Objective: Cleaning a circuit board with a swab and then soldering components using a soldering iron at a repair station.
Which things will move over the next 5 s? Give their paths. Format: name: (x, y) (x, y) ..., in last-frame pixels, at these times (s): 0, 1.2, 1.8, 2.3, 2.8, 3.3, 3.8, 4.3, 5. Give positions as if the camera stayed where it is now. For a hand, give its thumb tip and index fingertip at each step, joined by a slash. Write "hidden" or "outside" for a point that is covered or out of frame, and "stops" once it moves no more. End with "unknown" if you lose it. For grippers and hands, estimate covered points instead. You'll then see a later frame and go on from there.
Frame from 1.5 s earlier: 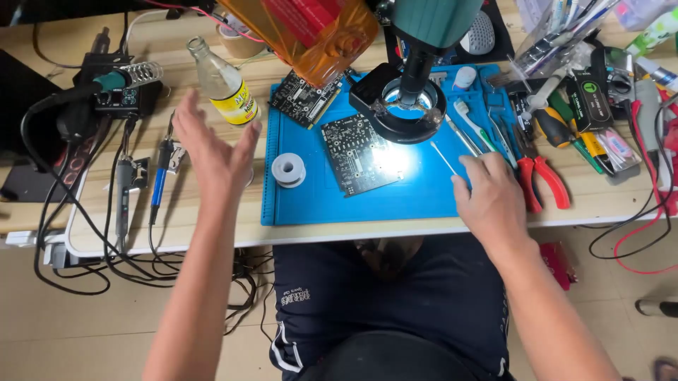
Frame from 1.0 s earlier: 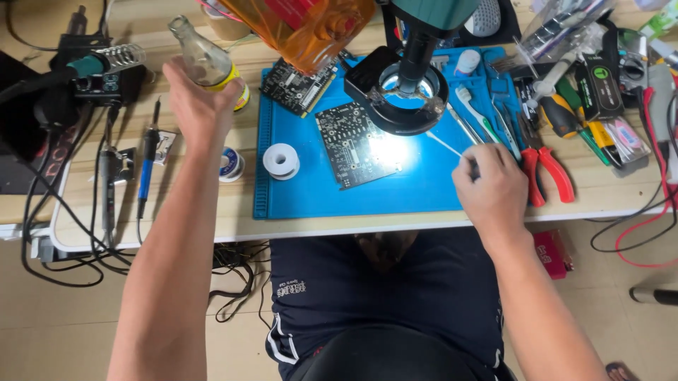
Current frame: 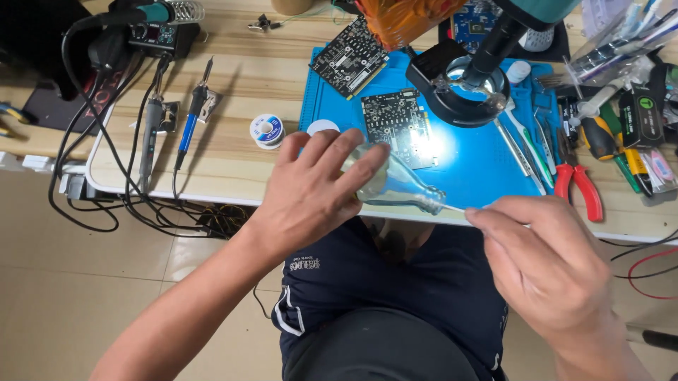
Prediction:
glass bottle with yellow label: (390, 180) (280, 75) (264, 40) stops
cotton swab: (449, 206) (481, 202) (461, 148) (454, 146) stops
left hand: (345, 181)/(382, 149) (301, 103)/(257, 54) (287, 62)/(246, 31) (418, 172)/(405, 116) (419, 170)/(397, 125) stops
right hand: (495, 213)/(473, 213) (496, 219)/(510, 200) (476, 151)/(465, 151) (468, 153)/(465, 147) (472, 149)/(466, 146) (469, 149)/(463, 145) (469, 150)/(462, 148) stops

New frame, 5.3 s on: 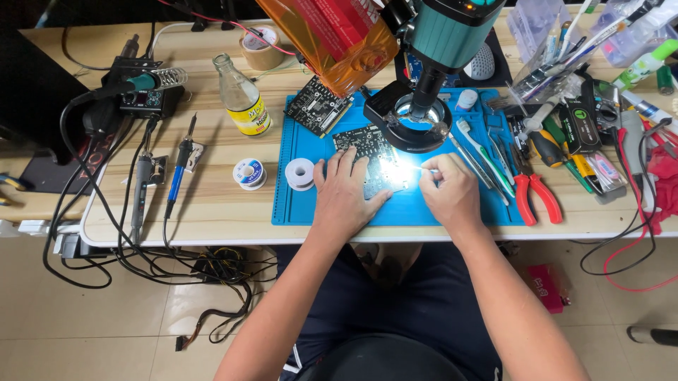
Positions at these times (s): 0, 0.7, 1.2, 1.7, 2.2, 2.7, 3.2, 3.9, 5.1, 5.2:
cotton swab: (416, 167) (416, 165) (416, 165) (417, 165) (416, 165) (416, 167) (415, 168) (415, 168) (438, 162) (438, 164)
right hand: (429, 173)/(426, 170) (432, 172)/(428, 170) (430, 171)/(426, 169) (431, 171)/(428, 169) (429, 172)/(426, 168) (430, 173)/(426, 169) (428, 173)/(425, 169) (428, 173)/(425, 170) (448, 166)/(442, 162) (446, 169)/(442, 166)

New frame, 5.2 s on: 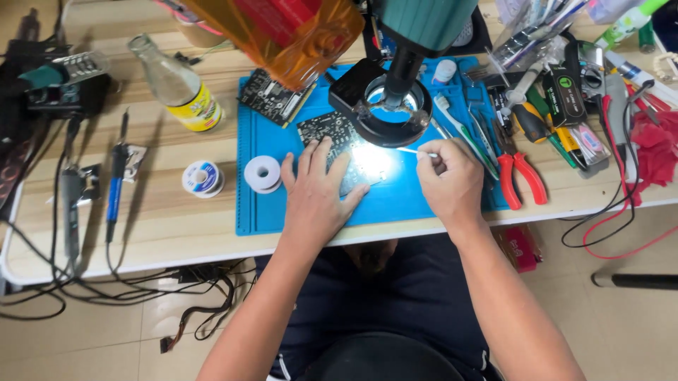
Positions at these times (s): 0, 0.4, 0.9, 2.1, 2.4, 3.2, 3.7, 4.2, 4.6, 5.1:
cotton swab: (416, 151) (446, 130) hidden hidden hidden hidden hidden hidden hidden hidden
green and white toothbrush: (463, 130) (463, 130) (461, 126) (414, 171) (406, 172) (409, 170) (397, 172) (408, 170) stops
left hand: (365, 188)/(346, 158) (365, 185)/(347, 155) (365, 186)/(347, 158) (365, 185)/(355, 154) (366, 185)/(361, 163) stops
right hand: (425, 156)/(421, 153) (454, 132)/(452, 128) (475, 148)/(478, 138) (430, 185)/(422, 173) (421, 186)/(412, 179) (424, 187)/(417, 175) (415, 190)/(406, 181) (424, 187)/(415, 177) stops

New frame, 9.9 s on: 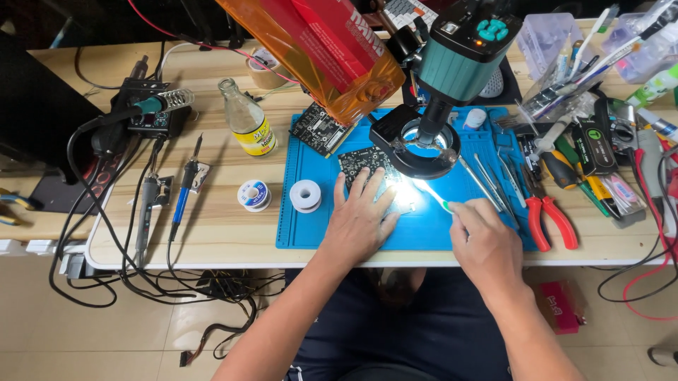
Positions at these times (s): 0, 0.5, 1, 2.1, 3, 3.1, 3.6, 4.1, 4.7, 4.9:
green and white toothbrush: (445, 204) (438, 209) (440, 206) (450, 193) (453, 200) (454, 204) (467, 190) (462, 190) (473, 201) (473, 201)
left hand: (396, 215)/(393, 194) (397, 215)/(393, 194) (396, 215)/(393, 195) (395, 211)/(392, 193) (403, 214)/(388, 189) (403, 216)/(391, 180) (399, 216)/(385, 179) (391, 208)/(389, 184) (390, 205)/(388, 202) (388, 205)/(387, 202)
right hand: (456, 216)/(449, 204) (450, 220)/(442, 208) (453, 218)/(445, 205) (466, 204)/(457, 188) (455, 206)/(459, 187) (455, 208)/(460, 191) (477, 190)/(471, 177) (465, 197)/(460, 186) (492, 194)/(485, 185) (536, 195)/(533, 186)

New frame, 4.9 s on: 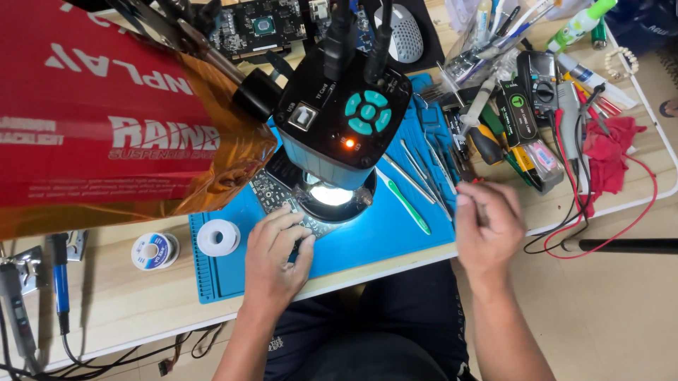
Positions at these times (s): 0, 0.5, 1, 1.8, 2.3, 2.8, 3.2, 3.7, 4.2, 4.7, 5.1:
blue soldering iron: (60, 284) (60, 284) (60, 284) (60, 284) (60, 284) (60, 284) (60, 284) (28, 277) (2, 280) (290, 319) (361, 298)
flux syringe: (477, 106) (477, 106) (480, 97) (470, 140) (462, 139) hidden hidden hidden hidden (423, 169) (423, 169)
left hand: (311, 234)/(309, 233) (313, 235)/(311, 233) (310, 238)/(309, 234) (310, 255)/(308, 252) (69, 294)/(59, 286) (4, 332)/(7, 321) outside (33, 314)/(32, 302) (42, 299)/(37, 292) (300, 358)/(297, 347) (199, 265)/(184, 252)
right hand: (462, 195)/(459, 187) (458, 167)/(474, 138) (456, 139)/(466, 112) (458, 177)/(467, 158) (474, 164)/(492, 175) (414, 252)/(418, 239) (392, 254)/(393, 244) (391, 252)/(391, 243) (387, 255)/(389, 245) (304, 342)/(286, 338) (354, 316)/(350, 297)

